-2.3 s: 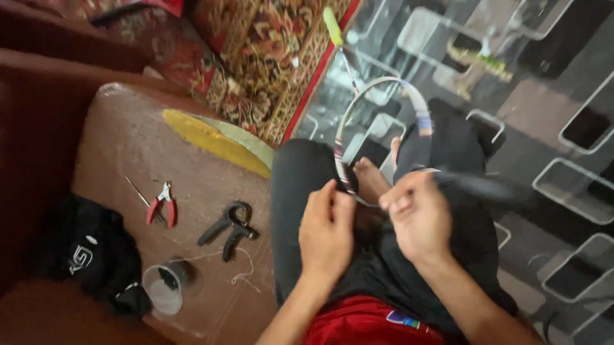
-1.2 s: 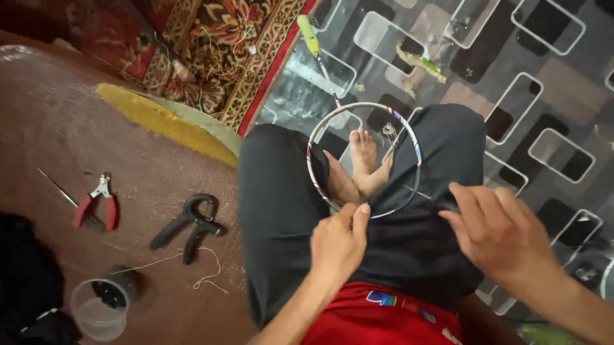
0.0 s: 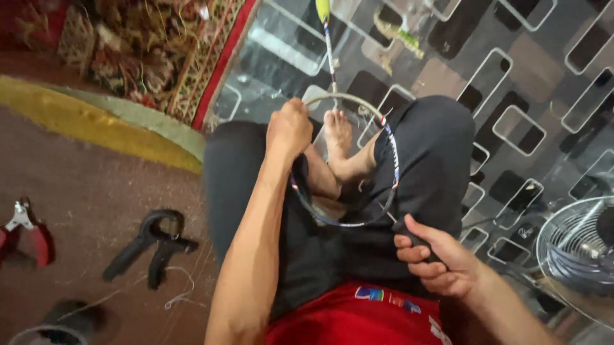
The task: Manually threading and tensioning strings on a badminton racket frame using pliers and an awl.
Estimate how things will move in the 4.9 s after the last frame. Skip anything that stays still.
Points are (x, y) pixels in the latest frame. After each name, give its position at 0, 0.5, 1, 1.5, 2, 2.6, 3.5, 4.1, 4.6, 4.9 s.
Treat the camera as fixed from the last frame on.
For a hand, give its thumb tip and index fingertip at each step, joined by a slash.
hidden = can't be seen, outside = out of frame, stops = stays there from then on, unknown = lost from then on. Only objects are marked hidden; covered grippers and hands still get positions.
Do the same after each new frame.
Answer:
unstrung badminton racket with yellow-green grip: (335, 94) (333, 90) (327, 92) (327, 95) (329, 72) (325, 76) (309, 50) (291, 97) (324, 128) (313, 116)
black-handled awl: (414, 239) (415, 230) (393, 225) (394, 223) (423, 211) (409, 213) (459, 177) (383, 202) (294, 298) (303, 293)
left hand: (299, 114)/(302, 121) (296, 112)/(302, 119) (305, 110)/(302, 115) (302, 110)/(299, 112) (298, 104)/(302, 105) (292, 102)/(297, 108) (292, 99)/(300, 109) (296, 178)/(313, 174) (287, 278)/(318, 286) (299, 269)/(323, 280)
right hand: (408, 217)/(411, 243) (408, 211)/(415, 238) (382, 224)/(398, 249) (381, 221)/(400, 237) (413, 193)/(419, 220) (406, 190)/(413, 219) (483, 137)/(431, 186) (396, 189)/(392, 190) (322, 265)/(334, 265) (317, 261)/(329, 258)

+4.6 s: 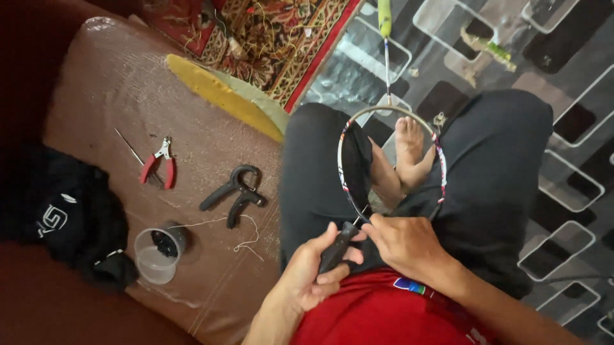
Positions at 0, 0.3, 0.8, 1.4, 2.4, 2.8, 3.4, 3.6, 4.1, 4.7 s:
unstrung badminton racket with yellow-green grip: (390, 106) (382, 100) (392, 97) (392, 94) (385, 87) (377, 81) (366, 83) (370, 86) (370, 92) (328, 77)
black-handled awl: (338, 246) (345, 245) (352, 210) (350, 202) (378, 207) (373, 207) (387, 197) (386, 203) (378, 201) (257, 191)
left hand: (335, 226)/(362, 243) (347, 221)/(367, 239) (363, 213)/(344, 216) (361, 202)/(352, 217) (387, 185)/(391, 204) (375, 195)/(384, 210) (390, 192)/(393, 204) (387, 191)/(392, 210) (380, 204)/(377, 210) (222, 227)/(222, 233)
right hand: (369, 232)/(380, 236) (365, 231)/(377, 233) (367, 214)/(379, 216) (367, 206)/(380, 212) (407, 163)/(402, 153) (402, 158)/(408, 131) (406, 145)/(405, 155) (413, 148)/(412, 156) (403, 156)/(403, 166) (388, 147)/(387, 154)

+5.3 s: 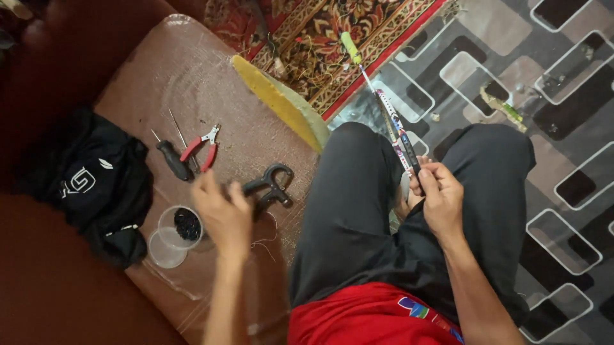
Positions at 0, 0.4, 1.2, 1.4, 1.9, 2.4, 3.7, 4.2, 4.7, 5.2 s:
unstrung badminton racket with yellow-green grip: (377, 94) (377, 95) (389, 93) (395, 93) (396, 94) (395, 93) (371, 101) (382, 95) (379, 113) (382, 115)
left hand: (235, 187)/(213, 173) (332, 187)/(327, 185) (396, 169)/(404, 174) (402, 174)/(404, 176) (401, 177)/(403, 176) (401, 178)/(404, 174) (180, 226)/(178, 215) (178, 227)/(178, 226) (352, 200)/(356, 201) (373, 194)/(376, 199)
right hand: (424, 169)/(416, 170) (418, 174)/(413, 172) (409, 178)/(401, 178) (410, 176)/(402, 177) (412, 175)/(405, 179) (411, 177)/(404, 182) (400, 183)/(397, 191) (406, 179)/(401, 181) (386, 199)/(379, 191) (381, 201)/(376, 195)

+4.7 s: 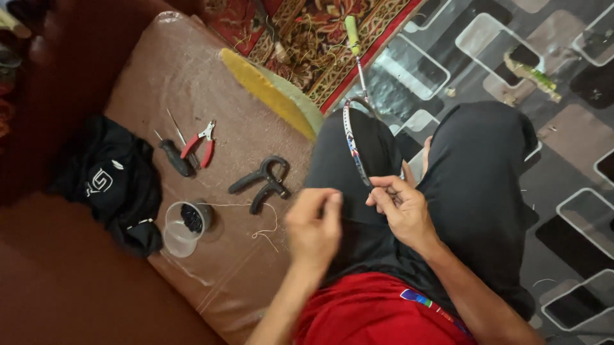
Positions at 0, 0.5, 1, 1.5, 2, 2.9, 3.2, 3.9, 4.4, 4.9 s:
unstrung badminton racket with yellow-green grip: (366, 100) (369, 101) (375, 99) (379, 97) (383, 94) (388, 90) (390, 88) (387, 91) (370, 94) (368, 98)
left hand: (333, 195)/(337, 195) (356, 188)/(359, 192) (358, 188)/(353, 195) (355, 188)/(358, 185) (359, 183)/(363, 187) (356, 181)/(361, 185) (358, 177)/(365, 185) (359, 181)/(360, 178) (326, 187)/(325, 193) (174, 208)/(166, 211)

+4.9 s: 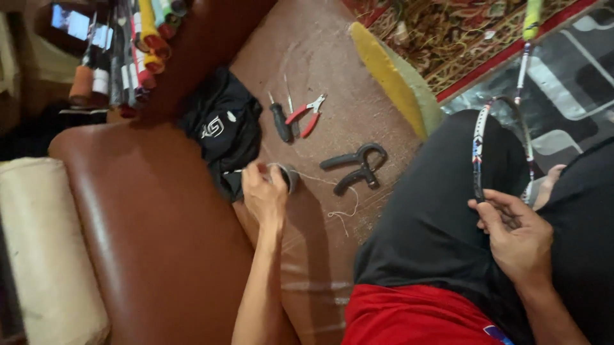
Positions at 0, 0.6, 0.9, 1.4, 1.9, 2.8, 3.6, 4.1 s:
unstrung badminton racket with yellow-green grip: (516, 103) (531, 103) (536, 105) (547, 107) (552, 107) (575, 124) (583, 125) (568, 119)
black-handled awl: (280, 121) (272, 116) (433, 212) (467, 233) (474, 231) (497, 242) (512, 236) (482, 225)
left hand: (273, 167)/(266, 168) (282, 134)/(270, 121) (426, 227)/(425, 207) (462, 246)/(471, 219) (464, 245)/(473, 220) (500, 258)/(495, 225) (508, 251)/(504, 223) (496, 232)/(490, 222)
right hand: (482, 203)/(484, 192) (486, 203)/(486, 196) (491, 206)/(489, 195) (496, 208)/(492, 202) (495, 209)/(491, 205) (513, 239)/(509, 241) (505, 237)/(512, 244) (501, 235)/(497, 235)

